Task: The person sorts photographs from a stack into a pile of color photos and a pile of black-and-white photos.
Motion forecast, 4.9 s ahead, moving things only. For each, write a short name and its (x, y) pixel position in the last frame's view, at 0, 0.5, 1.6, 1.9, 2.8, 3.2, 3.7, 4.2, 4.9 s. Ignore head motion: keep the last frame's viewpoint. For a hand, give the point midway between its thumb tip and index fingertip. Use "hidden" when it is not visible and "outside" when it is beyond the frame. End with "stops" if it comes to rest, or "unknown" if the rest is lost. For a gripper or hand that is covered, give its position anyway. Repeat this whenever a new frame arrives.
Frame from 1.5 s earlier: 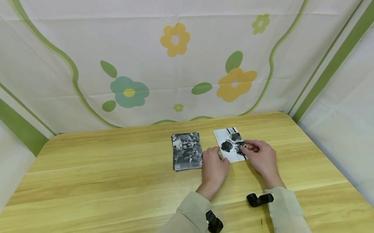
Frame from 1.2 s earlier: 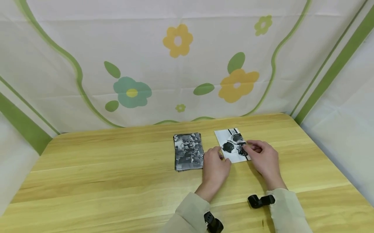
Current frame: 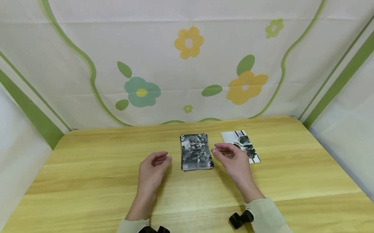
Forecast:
left hand: (168, 157) (175, 158) (183, 160) stops
right hand: (214, 149) (211, 153) (207, 157) (207, 157) (207, 156) stops

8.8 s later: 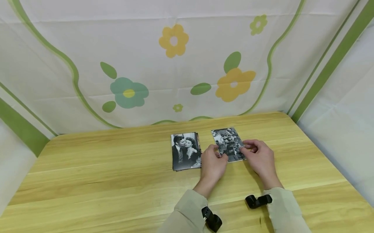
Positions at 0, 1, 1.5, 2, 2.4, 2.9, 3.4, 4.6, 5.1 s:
left hand: (222, 152) (224, 153) (200, 153) (159, 161) (157, 162) (166, 164) (172, 163) stops
right hand: (243, 146) (246, 142) (231, 138) (218, 142) (214, 145) (202, 156) (197, 158) stops

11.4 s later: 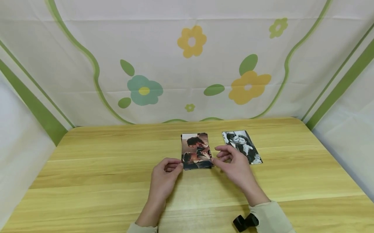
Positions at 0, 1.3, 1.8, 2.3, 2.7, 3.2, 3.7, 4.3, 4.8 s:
color photo of a couple: (196, 151) (196, 151) (196, 151) (195, 151) (195, 151) (195, 147) (195, 147) (192, 147) (171, 147)
left hand: (182, 165) (183, 163) (184, 164) (184, 163) (184, 162) (183, 158) (182, 157) (177, 156) (155, 156)
right hand: (214, 156) (207, 157) (206, 157) (206, 157) (206, 157) (206, 153) (206, 153) (205, 153) (183, 154)

